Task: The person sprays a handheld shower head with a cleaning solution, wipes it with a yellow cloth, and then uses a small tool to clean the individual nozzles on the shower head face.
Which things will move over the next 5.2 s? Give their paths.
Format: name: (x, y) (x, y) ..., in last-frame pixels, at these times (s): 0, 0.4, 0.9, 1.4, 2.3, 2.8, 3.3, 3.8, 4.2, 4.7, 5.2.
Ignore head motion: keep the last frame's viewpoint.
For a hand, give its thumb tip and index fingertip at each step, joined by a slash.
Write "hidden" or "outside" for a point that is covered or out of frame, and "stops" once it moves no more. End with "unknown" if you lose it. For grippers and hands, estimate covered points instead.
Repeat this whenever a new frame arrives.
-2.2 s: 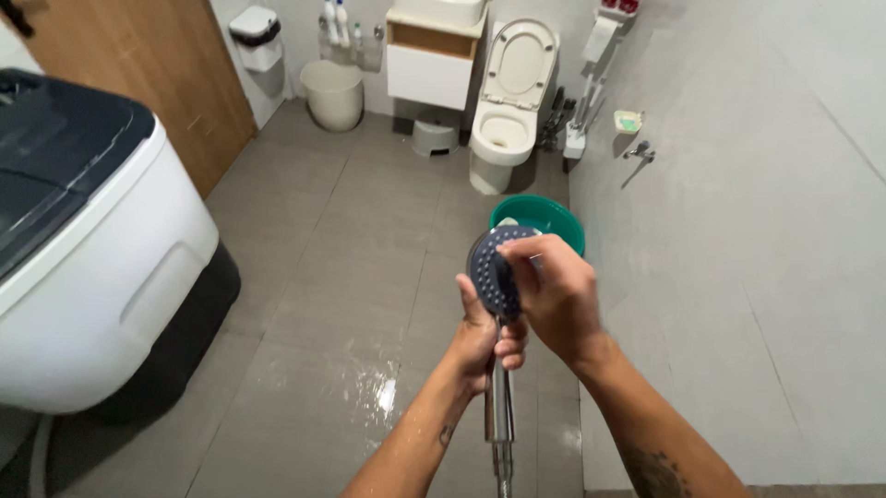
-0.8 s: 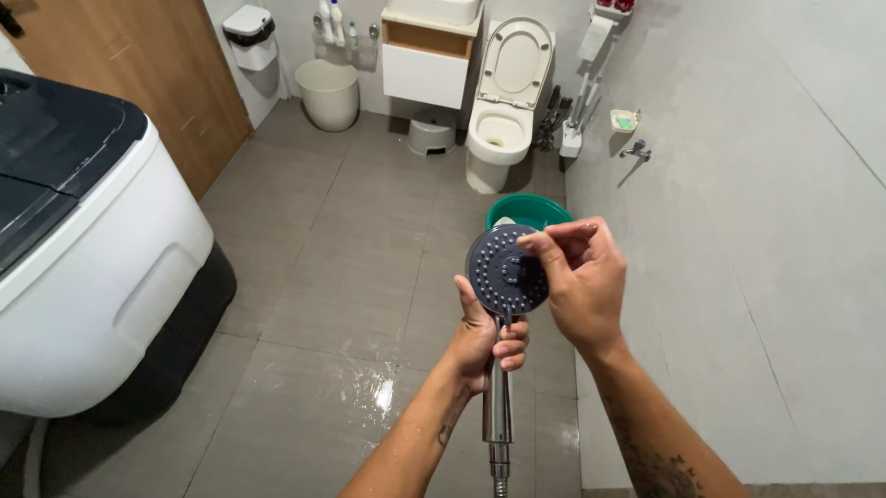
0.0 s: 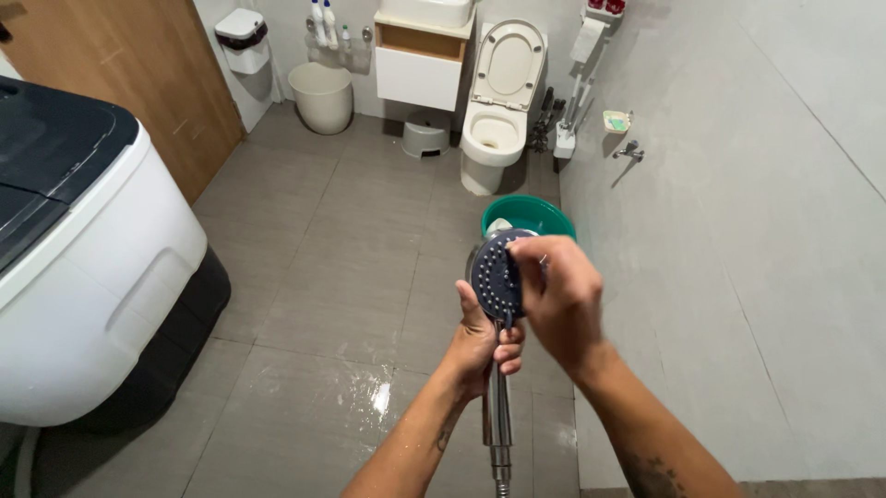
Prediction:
small thin cleaning pin: (523, 243) (526, 244) (524, 241) (531, 242) (544, 244) (542, 246) (553, 251) (550, 250) (557, 254) (556, 253) (550, 249)
right hand: (522, 247)/(528, 248) (545, 236)/(554, 238) (540, 236)/(550, 238) (530, 249)/(536, 250) (558, 239)/(568, 240) (554, 246)/(560, 245) (571, 241)/(579, 246) (556, 256)/(565, 256) (578, 247)/(586, 250) (570, 248)/(579, 252) (556, 256)/(562, 255)

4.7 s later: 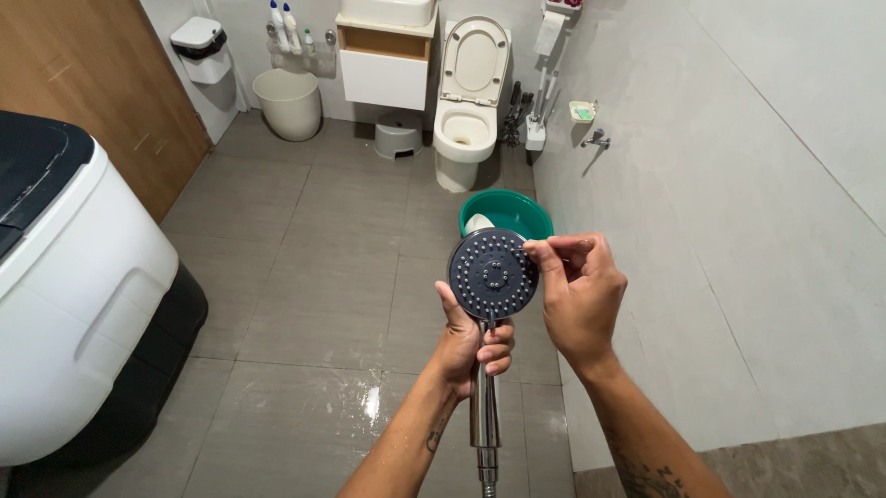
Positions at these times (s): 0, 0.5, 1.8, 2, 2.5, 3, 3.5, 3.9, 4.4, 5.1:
small thin cleaning pin: (527, 248) (521, 244) (521, 257) (545, 265) (541, 265) (541, 264) (523, 266) (552, 264) (537, 265) (532, 262)
left hand: (433, 284)/(502, 321) (439, 284)/(503, 322) (435, 287)/(497, 326) (428, 288)/(492, 325) (431, 287)/(502, 323) (435, 288)/(501, 327) (436, 293)/(495, 327) (425, 289)/(481, 331) (427, 288)/(489, 330) (436, 284)/(495, 321)
right hand: (541, 242)/(550, 245) (527, 251)/(533, 249) (532, 256)/(542, 255) (575, 256)/(577, 255) (559, 263)/(568, 266) (558, 264)/(567, 266) (537, 264)/(546, 269) (581, 266)/(580, 265) (555, 260)/(563, 263) (536, 265)/(550, 264)

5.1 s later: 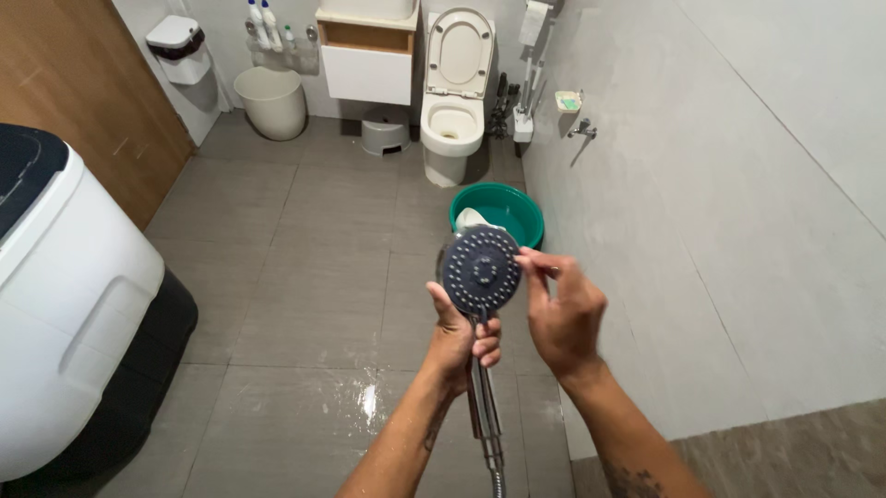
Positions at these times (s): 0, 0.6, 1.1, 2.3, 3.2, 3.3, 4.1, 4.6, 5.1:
chrome handheld shower head: (480, 278) (477, 279) (486, 278) (479, 274) (482, 271) (484, 271) (487, 267) stops
small thin cleaning pin: (521, 257) (524, 262) (523, 267) (521, 266) (525, 269) (525, 269) (537, 266) (524, 268) (519, 273)
left hand: (426, 283)/(488, 318) (419, 285)/(481, 323) (426, 284)/(488, 321) (423, 280)/(497, 305) (425, 275)/(503, 295) (425, 274)/(502, 298) (427, 271)/(500, 302) (427, 269)/(495, 307) (435, 268)/(506, 298)
right hand: (525, 260)/(539, 259) (545, 260)/(551, 261) (528, 270)/(536, 268) (533, 267)/(544, 268) (538, 266)/(546, 268) (539, 266)/(547, 267) (553, 256)/(561, 258) (540, 265)/(546, 266) (519, 285)/(525, 285)

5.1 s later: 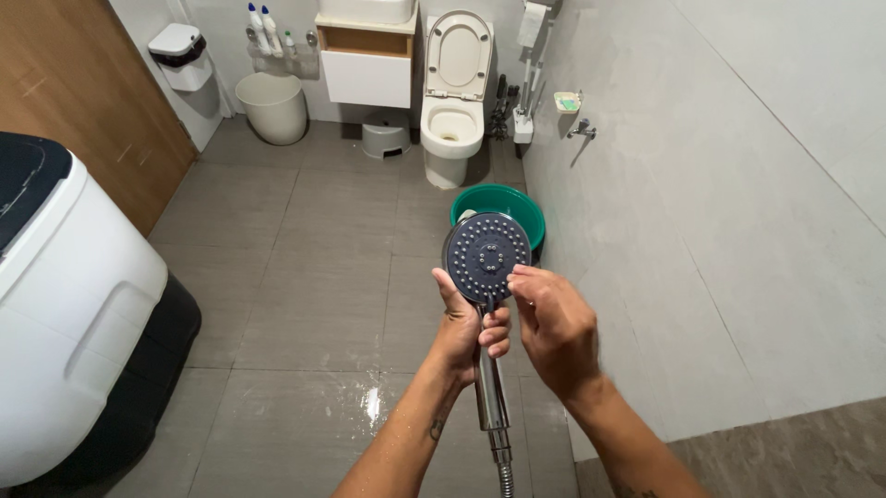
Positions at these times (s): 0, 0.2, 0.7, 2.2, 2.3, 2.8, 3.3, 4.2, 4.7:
small thin cleaning pin: (512, 275) (515, 275) (516, 278) (509, 288) (508, 288) (499, 293) (500, 291) stops
right hand: (513, 287)/(519, 287) (519, 284)/(524, 279) (528, 274)/(538, 274) (521, 285)/(531, 287) (520, 283)/(531, 285) (510, 303)/(512, 298) (508, 304)/(511, 299) (507, 290)/(516, 285) (515, 284)/(526, 284)

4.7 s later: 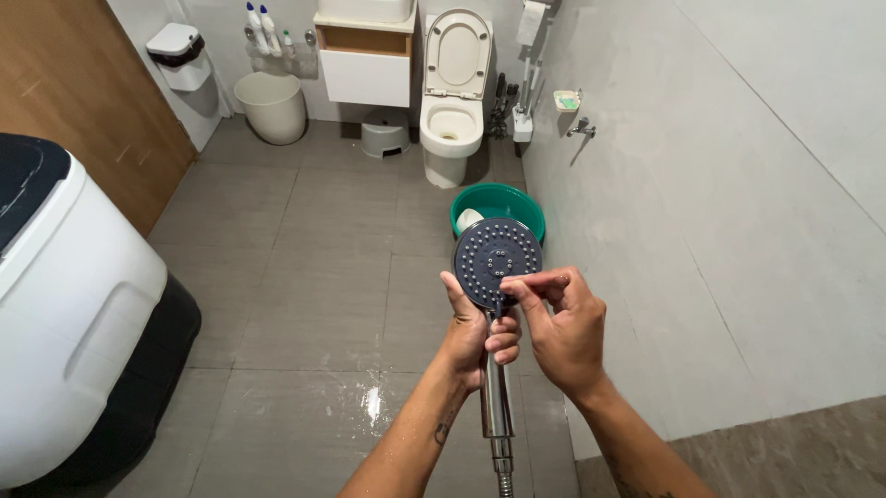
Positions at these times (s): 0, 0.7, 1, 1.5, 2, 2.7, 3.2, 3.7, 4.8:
chrome handheld shower head: (497, 271) (494, 279) (496, 269) (501, 270) (508, 276) (443, 269) (438, 262) (441, 264) (451, 260)
small thin cleaning pin: (504, 285) (513, 279) (508, 285) (510, 287) (511, 297) (439, 294) (435, 281) (440, 280) (445, 271)
left hand: (438, 276)/(507, 311) (436, 278)/(504, 317) (437, 272)/(505, 310) (442, 271)/(512, 298) (456, 276)/(513, 316) (387, 279)/(453, 304) (381, 272)/(452, 290) (387, 272)/(457, 291) (397, 266)/(465, 289)
right hand: (517, 283)/(528, 284) (539, 263)/(546, 266) (524, 281)/(532, 281) (520, 282)/(530, 282) (521, 308)/(523, 303) (450, 298)/(449, 291) (451, 270)/(456, 271) (455, 268)/(458, 269) (458, 257)/(465, 257)

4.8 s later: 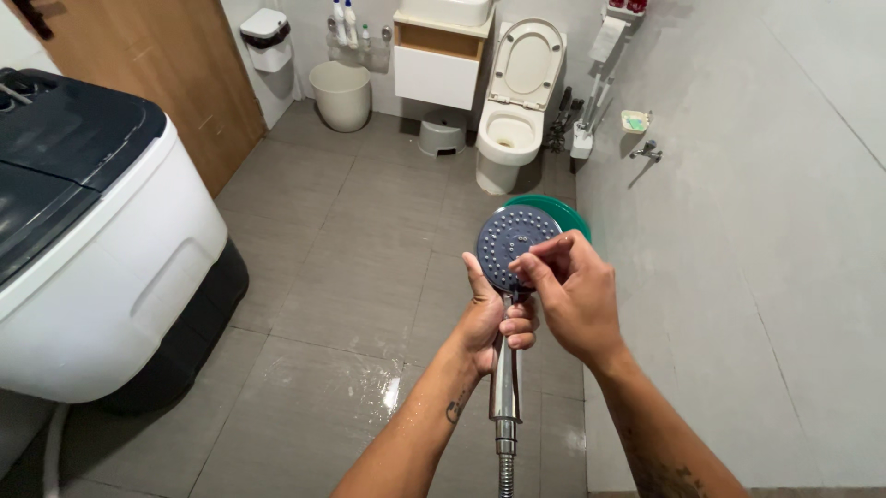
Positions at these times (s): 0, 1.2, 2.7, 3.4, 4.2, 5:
small thin cleaning pin: (514, 266) (510, 276) (514, 273) (496, 255) (505, 256) (504, 255)
right hand: (529, 254)/(536, 255) (525, 271)/(534, 272) (531, 262)/(538, 264) (512, 252)/(519, 257) (523, 244)/(532, 249) (507, 264)/(510, 255)

